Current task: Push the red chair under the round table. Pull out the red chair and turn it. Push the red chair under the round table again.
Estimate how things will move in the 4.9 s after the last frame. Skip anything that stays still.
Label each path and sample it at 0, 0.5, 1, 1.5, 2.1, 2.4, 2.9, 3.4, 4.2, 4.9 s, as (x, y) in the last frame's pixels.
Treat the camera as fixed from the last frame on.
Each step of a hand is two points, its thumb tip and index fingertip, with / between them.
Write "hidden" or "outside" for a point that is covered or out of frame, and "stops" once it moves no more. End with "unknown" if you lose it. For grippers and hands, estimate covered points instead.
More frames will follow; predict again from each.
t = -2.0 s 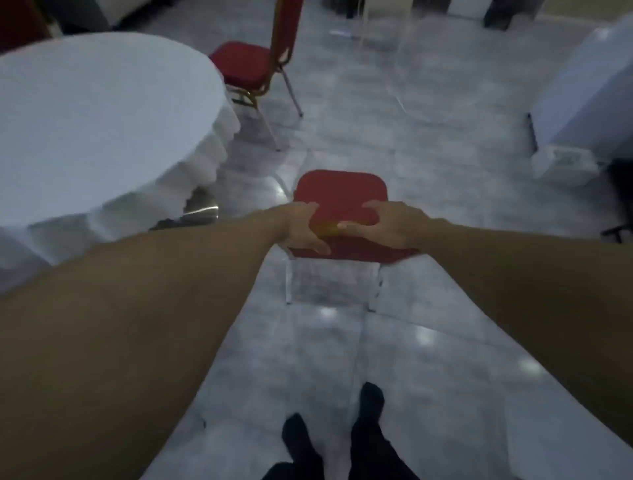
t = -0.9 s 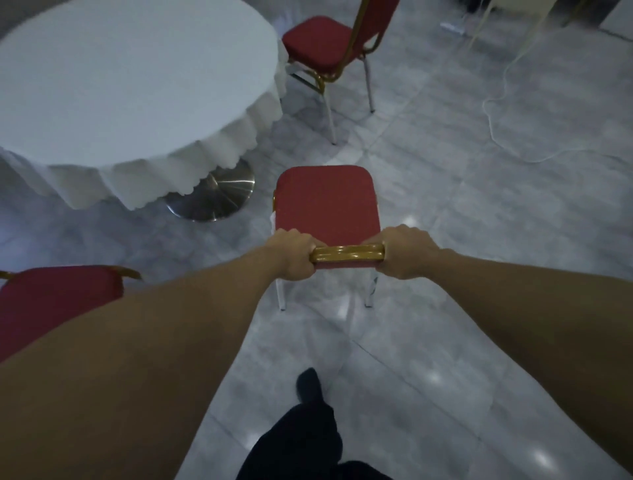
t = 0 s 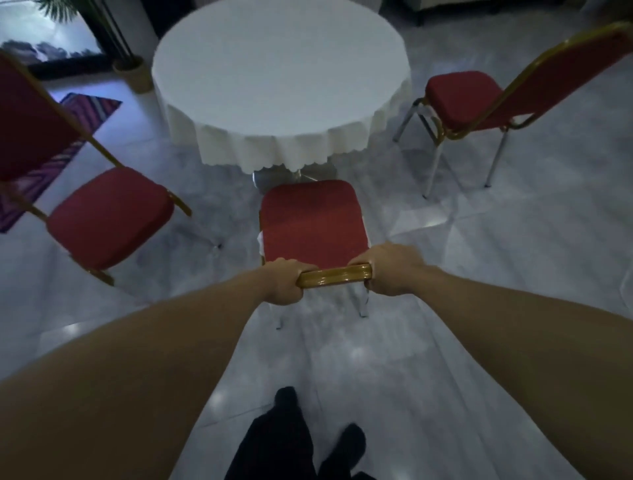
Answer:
red chair with gold frame and white legs: (315, 238) (308, 203) (305, 198) (329, 199) stops
red chair with gold frame and white legs: (485, 104) (485, 104) (485, 104) (485, 104) (485, 104) (485, 104) (485, 104) (624, 26) (587, 22) (597, 13)
left hand: (297, 294)/(321, 291) (291, 203)/(311, 200) (288, 186)/(306, 184) (390, 103)/(372, 100) (578, 41)/(549, 40) outside/(601, 31) outside/(624, 3) outside/(615, 4) (591, 50)/(594, 50) (598, 42)/(602, 43)
right hand: (374, 276)/(362, 282) (351, 196)/(344, 200) (335, 185)/(339, 181) (409, 81)/(422, 97) (614, 20)/(600, 52) outside outside outside (610, 46)/(594, 45) (614, 36)/(601, 43)

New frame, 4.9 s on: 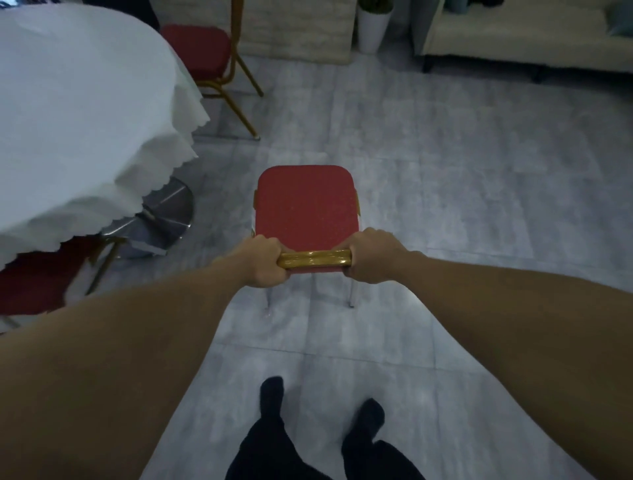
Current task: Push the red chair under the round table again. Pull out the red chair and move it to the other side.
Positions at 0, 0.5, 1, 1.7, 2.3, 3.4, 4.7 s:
red chair with gold frame and white legs: (308, 218) (291, 206) (269, 201) (253, 200) (215, 187) (219, 177) (219, 177)
left hand: (290, 270)/(296, 275) (319, 241)/(320, 244) (323, 211)/(329, 208) (342, 170)/(340, 165) (261, 129)/(262, 128) (264, 2)/(240, 23) outside
right hand: (345, 264)/(326, 264) (358, 221)/(349, 227) (359, 182)/(364, 185) (358, 133)/(349, 145) (277, 99)/(274, 105) outside/(254, 7) outside

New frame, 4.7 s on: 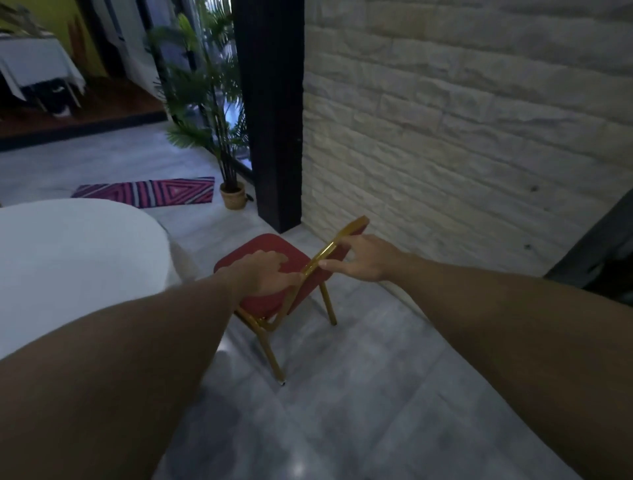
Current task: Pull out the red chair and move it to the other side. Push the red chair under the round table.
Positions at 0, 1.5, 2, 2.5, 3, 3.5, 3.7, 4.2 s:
red chair with gold frame and gold legs: (287, 277) (274, 275) (267, 276) (252, 280) (241, 282) (227, 286) (226, 287) (220, 287)
left hand: (305, 273)/(286, 258) (327, 259)/(328, 253) (329, 249)/(329, 244) (324, 238)/(319, 231) (324, 216)/(315, 212) (306, 203)/(303, 208) (300, 198)/(295, 200) (289, 183)/(279, 185)
right hand: (313, 260)/(331, 248) (353, 238)/(337, 242) (350, 228)/(344, 234) (335, 214)/(324, 227) (321, 197)/(318, 207) (296, 185)/(298, 190) (288, 179)/(292, 180) (272, 170)/(272, 177)

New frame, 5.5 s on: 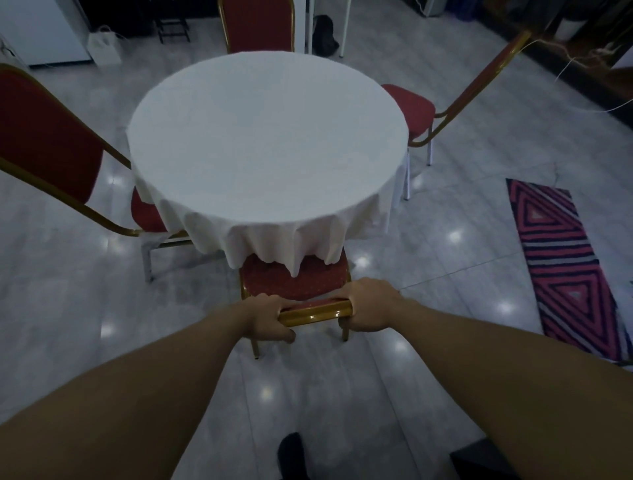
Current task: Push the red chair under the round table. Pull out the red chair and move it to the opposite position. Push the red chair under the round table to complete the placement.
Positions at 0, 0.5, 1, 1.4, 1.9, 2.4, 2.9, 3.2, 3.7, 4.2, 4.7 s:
red chair with gold frame and gold legs: (297, 287) (341, 278) stops
red chair with gold frame and white legs: (420, 112) (420, 112) (420, 112) (420, 112) (420, 112) (420, 112) (420, 112) (420, 112) (440, 82) (421, 99) (416, 104)
left hand: (298, 339)/(306, 310) (358, 267)/(329, 261) (449, 202)/(398, 194) (486, 145)/(451, 139) (546, 88)/(511, 93) (574, 59)/(542, 60) (570, 29)/(549, 32) (559, 27)/(535, 27) (547, 33)/(517, 33) (515, 58)/(506, 58) (512, 54)/(497, 54)
right hand: (337, 320)/(331, 310) (362, 284)/(363, 262) (460, 203)/(451, 184) (508, 143)/(499, 135) (554, 96)/(550, 93) (591, 55)/(585, 52) (584, 28)/(580, 25) (571, 23)/(565, 17) (554, 27)/(535, 16) (526, 48)/(506, 44) (511, 44)/(502, 52)

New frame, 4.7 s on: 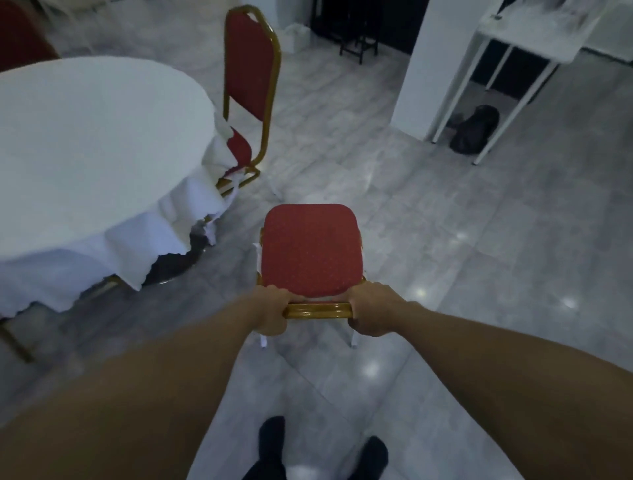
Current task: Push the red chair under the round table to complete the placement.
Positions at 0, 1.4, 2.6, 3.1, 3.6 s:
red chair with gold frame and white legs: (312, 259) (255, 276) (228, 298) (209, 280) (196, 276)
left hand: (278, 321)/(303, 298) (345, 311)/(341, 285) (273, 376)/(286, 334) (212, 313)/(230, 284) (155, 298)/(177, 271)
right hand: (351, 313)/(323, 306) (374, 262)/(357, 273) (318, 310)/(301, 319) (262, 259)/(251, 268) (216, 251)/(211, 258)

